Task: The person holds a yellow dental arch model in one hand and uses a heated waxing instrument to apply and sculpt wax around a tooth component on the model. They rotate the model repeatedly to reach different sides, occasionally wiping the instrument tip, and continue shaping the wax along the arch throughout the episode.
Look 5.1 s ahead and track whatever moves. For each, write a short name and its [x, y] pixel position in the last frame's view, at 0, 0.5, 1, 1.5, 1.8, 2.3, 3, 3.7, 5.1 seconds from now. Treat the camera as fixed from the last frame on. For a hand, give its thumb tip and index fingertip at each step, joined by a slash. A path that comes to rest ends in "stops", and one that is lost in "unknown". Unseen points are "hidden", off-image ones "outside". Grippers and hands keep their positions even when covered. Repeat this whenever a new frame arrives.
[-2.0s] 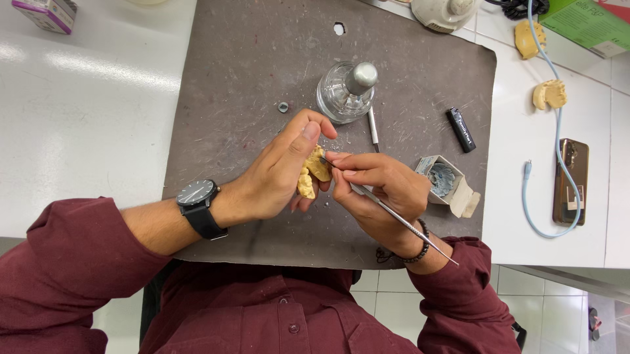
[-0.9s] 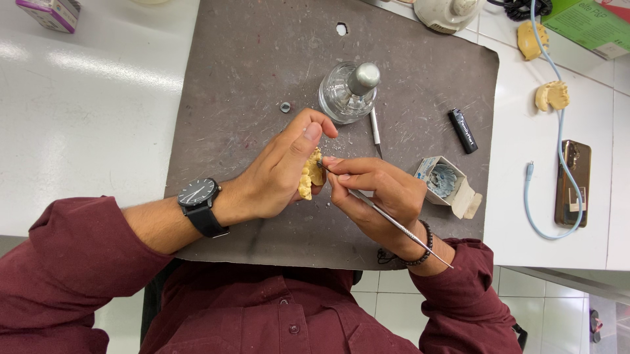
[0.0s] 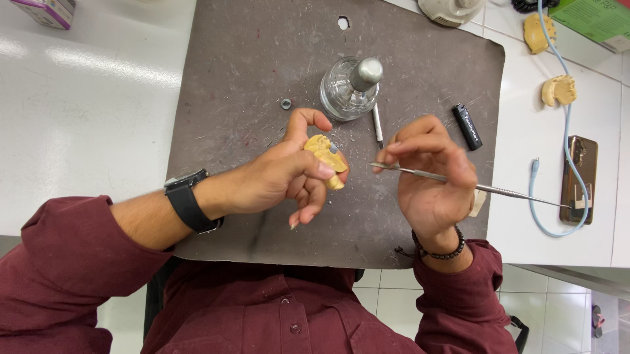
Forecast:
yellow dental arch model with blue wax tooth: [326, 159] [299, 139] [308, 153] [314, 152] [316, 152] [315, 152] [309, 155] [307, 156] [318, 155]
long metal waxing instrument: [471, 186] [412, 196] [390, 215] [386, 210] [388, 210] [390, 204] [388, 219] stops
left hand: [322, 164]/[324, 133] [298, 115]/[315, 138] [311, 132]/[322, 152] [319, 138]/[321, 154] [320, 141]/[318, 153] [316, 140]/[319, 153] [307, 129]/[325, 155] [299, 126]/[326, 156] [317, 151]/[320, 152]
right hand: [462, 155]/[397, 153] [342, 174]/[340, 161] [331, 176]/[347, 178] [326, 177]/[340, 177] [327, 177]/[340, 177] [327, 178]/[340, 176] [330, 180]/[348, 183] [333, 181]/[351, 184] [327, 183]/[340, 183]

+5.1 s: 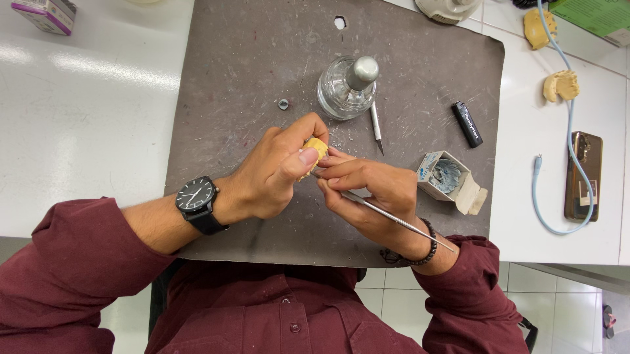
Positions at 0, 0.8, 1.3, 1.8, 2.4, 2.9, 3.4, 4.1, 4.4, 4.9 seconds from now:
yellow dental arch model with blue wax tooth: [313, 154] [299, 151] [307, 148] [314, 143] [314, 144] [310, 148] [298, 148] [303, 151] [310, 153] [336, 154]
long metal waxing instrument: [385, 213] [441, 196] [383, 207] [374, 217] [369, 216] [369, 217] [442, 206] [382, 207] [400, 201] [427, 196]
left hand: [311, 150]/[316, 151] [292, 103]/[320, 159] [295, 131]/[312, 149] [304, 134]/[313, 149] [300, 129]/[311, 151] [297, 130]/[311, 154] [271, 90]/[324, 160] [295, 114]/[331, 152] [301, 125]/[345, 137] [344, 192]/[340, 130]
right hand: [322, 182]/[336, 182] [439, 163]/[373, 169] [319, 179]/[327, 171] [317, 175]/[339, 177] [311, 181]/[331, 181] [313, 180]/[334, 180] [398, 157]/[378, 144] [335, 178]/[336, 168] [344, 173]/[345, 163] [362, 154]/[375, 153]

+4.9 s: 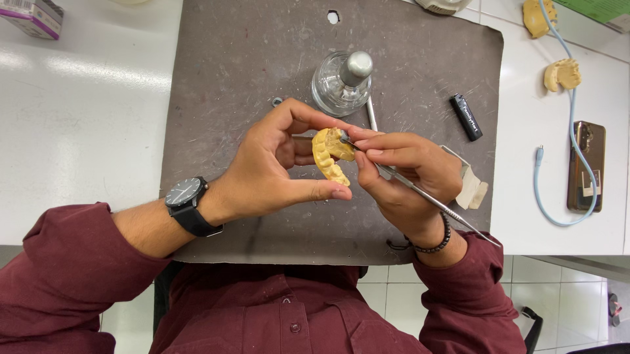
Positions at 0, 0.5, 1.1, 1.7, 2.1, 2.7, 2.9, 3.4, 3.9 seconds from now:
yellow dental arch model with blue wax tooth: [330, 153] [332, 152] [326, 149] [325, 146] [332, 145] [342, 140] [352, 144] [328, 132] [334, 134]
long metal waxing instrument: [423, 194] [415, 199] [430, 193] [420, 195] [450, 180] [428, 184] [435, 183] [425, 189] [414, 215]
left hand: [339, 192]/[333, 129] [341, 191]/[340, 129] [326, 154]/[343, 129] [329, 149]/[344, 127] [329, 144]/[332, 118] [328, 143]/[352, 108] [339, 169]/[353, 110] [339, 163]/[336, 132] [343, 168]/[344, 130]
right hand: [357, 153]/[369, 152] [354, 150]/[374, 157] [360, 157]/[378, 153] [358, 153]/[376, 150] [395, 132]/[413, 134] [370, 148]/[387, 140] [378, 151]/[395, 144] [360, 164]/[378, 164] [350, 172]/[371, 175]

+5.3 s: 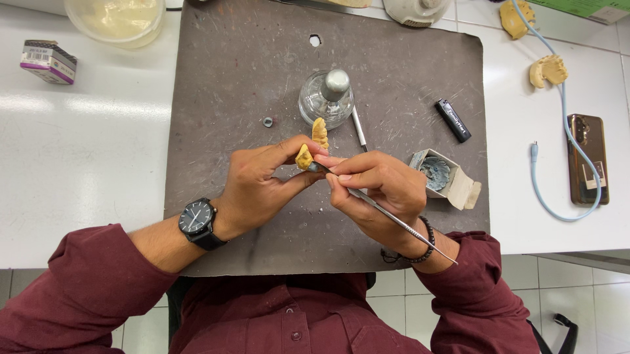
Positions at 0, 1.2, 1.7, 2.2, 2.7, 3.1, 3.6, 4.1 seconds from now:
yellow dental arch model with blue wax tooth: [312, 147] [311, 146] [311, 146] [313, 145] [306, 147] [305, 172] [294, 192] [303, 171]
long metal waxing instrument: [387, 213] [385, 215] [382, 211] [383, 212] [425, 179] [435, 181] [433, 186] [431, 191]
left hand: [324, 176]/[321, 145] [323, 175]/[320, 143] [324, 177]/[320, 143] [322, 174]/[322, 145] [304, 168]/[315, 115] [288, 186]/[329, 150] [297, 186]/[319, 187] [299, 187]/[322, 170]
right hand: [328, 179]/[346, 179] [326, 179]/[342, 181] [328, 174]/[344, 177] [328, 175]/[343, 176] [375, 140]/[392, 144] [374, 141]/[391, 145] [351, 147]/[371, 139] [389, 139]/[361, 156]

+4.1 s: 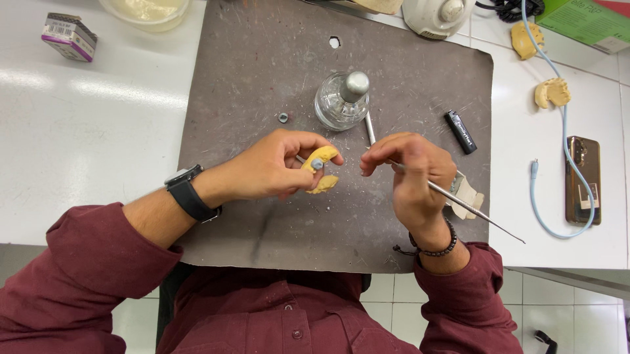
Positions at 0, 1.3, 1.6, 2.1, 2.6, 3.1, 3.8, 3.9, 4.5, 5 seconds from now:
long metal waxing instrument: [449, 196] [402, 215] [392, 218] [395, 217] [397, 213] [395, 216] [396, 215] [398, 215] [397, 213] [394, 219]
left hand: [315, 183]/[337, 168] [319, 187]/[357, 148] [323, 179]/[351, 147] [327, 180]/[351, 146] [324, 178]/[352, 146] [322, 179]/[349, 149] [323, 180]/[349, 150] stops
right hand: [412, 142]/[380, 157] [353, 182]/[368, 186] [344, 181]/[358, 186] stops

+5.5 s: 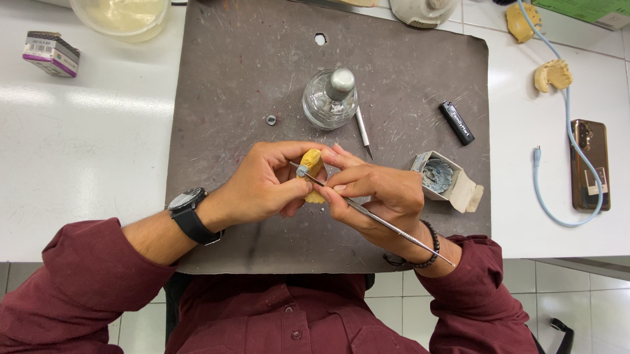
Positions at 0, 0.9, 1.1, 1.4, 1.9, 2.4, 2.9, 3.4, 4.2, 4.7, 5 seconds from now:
yellow dental arch model with blue wax tooth: [311, 174] [316, 176] [316, 157] [311, 156] [304, 165] [317, 162] [320, 163] [323, 163] [335, 156] stops
long metal waxing instrument: [380, 219] [399, 208] [436, 180] [443, 178] [371, 218] [371, 211] [382, 214] [388, 215] [410, 209] [414, 210] [416, 209]
left hand: [312, 183]/[337, 153] [315, 189]/[340, 155] [318, 177]/[329, 133] [303, 140]/[328, 129] [298, 130]/[321, 152] [280, 128]/[278, 124] [270, 133]/[281, 96] [239, 177]/[236, 170] [241, 184]/[234, 131] [144, 119]/[201, 96] [69, 153]/[213, 123]
right hand: [328, 188]/[337, 189] [343, 184]/[353, 183] [386, 138]/[400, 133] [395, 137]/[367, 110] [321, 165]/[322, 137] [332, 165]/[336, 144] [335, 164]/[339, 144] [340, 164]/[343, 147] [354, 154]/[356, 139] [357, 151]/[358, 136] [357, 150]/[359, 135]

